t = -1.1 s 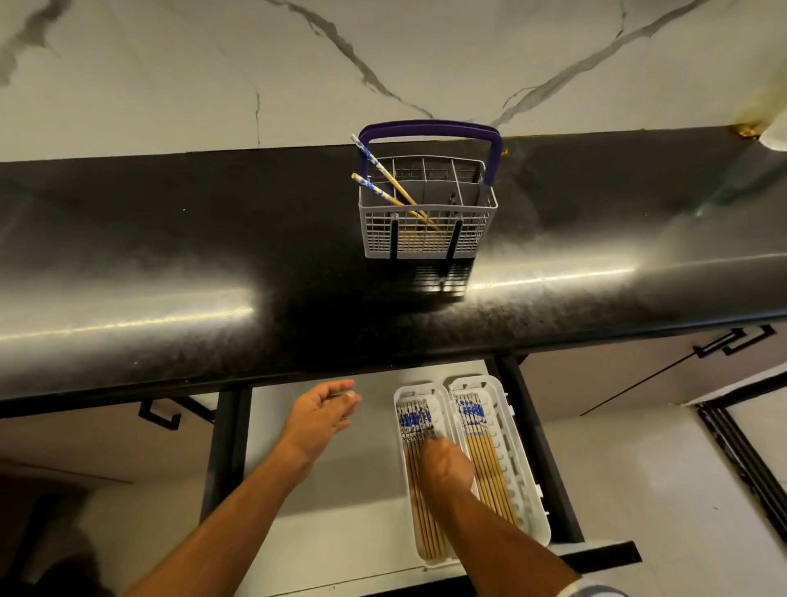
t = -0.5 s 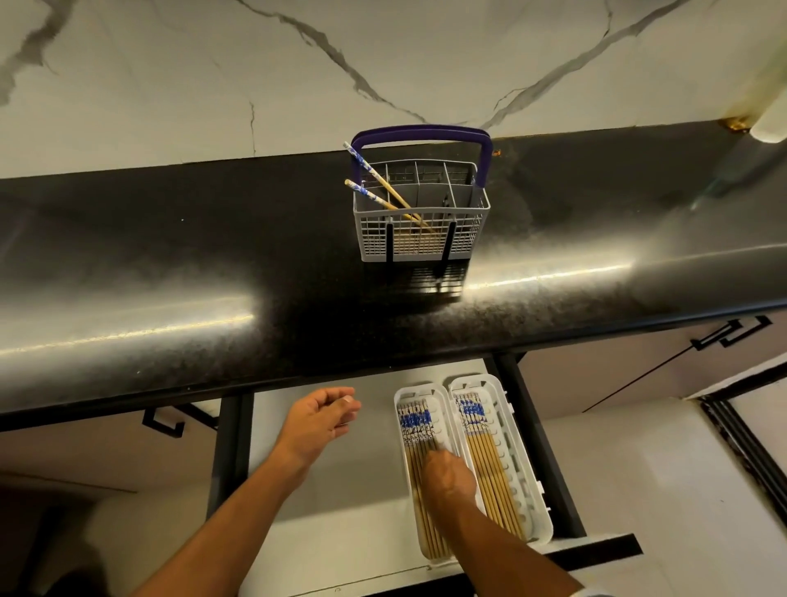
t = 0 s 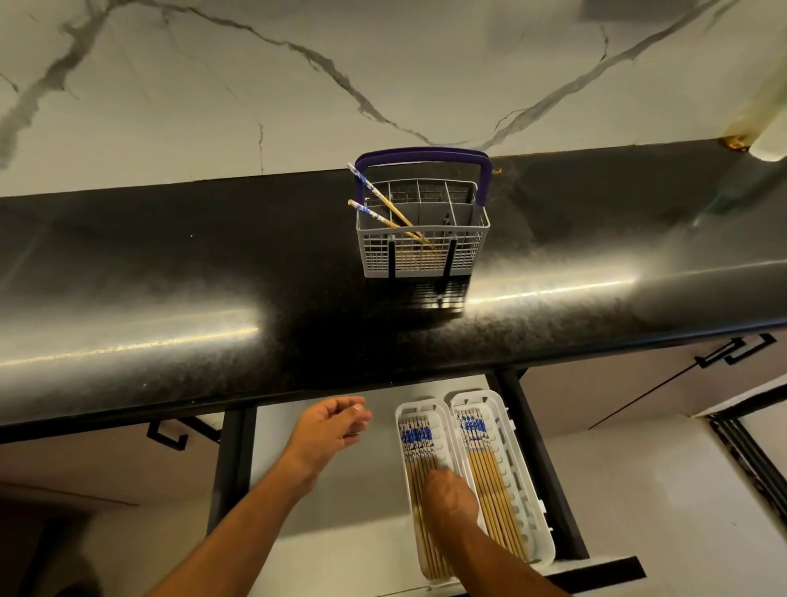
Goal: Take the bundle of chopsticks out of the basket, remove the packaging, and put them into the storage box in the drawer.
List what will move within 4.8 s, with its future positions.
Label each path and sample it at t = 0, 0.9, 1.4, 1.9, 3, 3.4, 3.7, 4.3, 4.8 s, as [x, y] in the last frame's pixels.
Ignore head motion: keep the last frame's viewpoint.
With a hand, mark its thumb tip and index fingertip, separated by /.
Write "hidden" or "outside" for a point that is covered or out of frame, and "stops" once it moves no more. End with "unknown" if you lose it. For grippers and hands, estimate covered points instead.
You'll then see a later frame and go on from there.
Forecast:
pair of wooden chopsticks with blue-white tops: [391, 218] [388, 211] [387, 202] [392, 87] [442, 453] [444, 481] [451, 490] hidden hidden
left hand: [359, 408]/[366, 404] [368, 192]/[371, 200] [359, 172]/[358, 172] outside [436, 418]/[440, 418] [442, 453]/[445, 455] [449, 449]/[445, 447] [433, 450]/[438, 456] [442, 461]/[439, 459]
right hand: [432, 491]/[429, 482] [382, 208]/[382, 195] [376, 200]/[379, 207] [390, 75]/[385, 84] [446, 463]/[439, 469] [460, 465]/[461, 457] [476, 468]/[476, 459] [490, 466]/[488, 458] [499, 472]/[497, 464]

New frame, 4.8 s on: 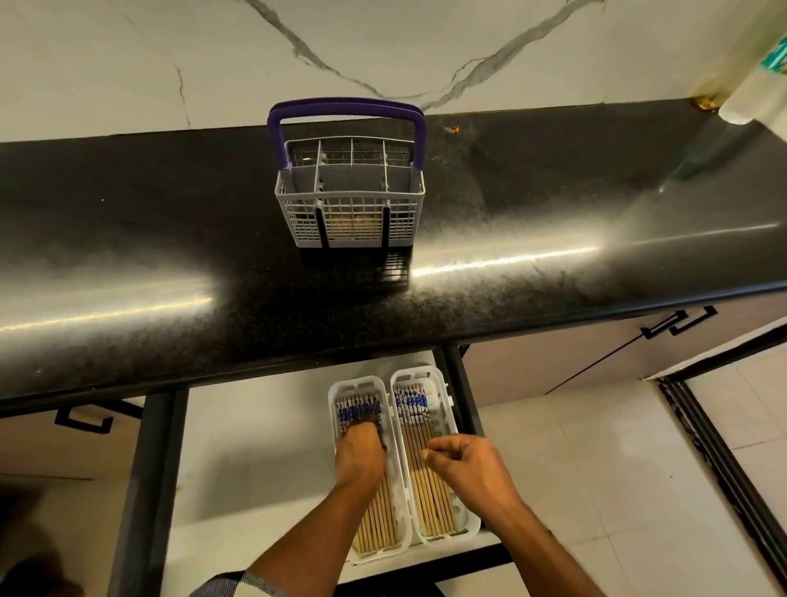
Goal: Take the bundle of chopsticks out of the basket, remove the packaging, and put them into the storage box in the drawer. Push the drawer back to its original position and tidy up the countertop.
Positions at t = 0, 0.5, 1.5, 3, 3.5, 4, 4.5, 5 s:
white drawer with black frame: [325, 476] [325, 476] [325, 476] [325, 476] [325, 476] [321, 469] [321, 436] [316, 384]
left hand: [378, 439]/[377, 437] [386, 457]/[373, 457] [386, 473]/[380, 454] [384, 473]/[377, 437] [385, 468]/[380, 427] outside/[307, 572] [271, 533]/[276, 512] [256, 423]/[250, 339]
right hand: [424, 453]/[425, 444] [421, 454]/[421, 445] [427, 465]/[426, 460] [437, 460]/[433, 456] [433, 459]/[431, 453] outside/[503, 564] [497, 498]/[488, 477] [475, 383]/[473, 323]

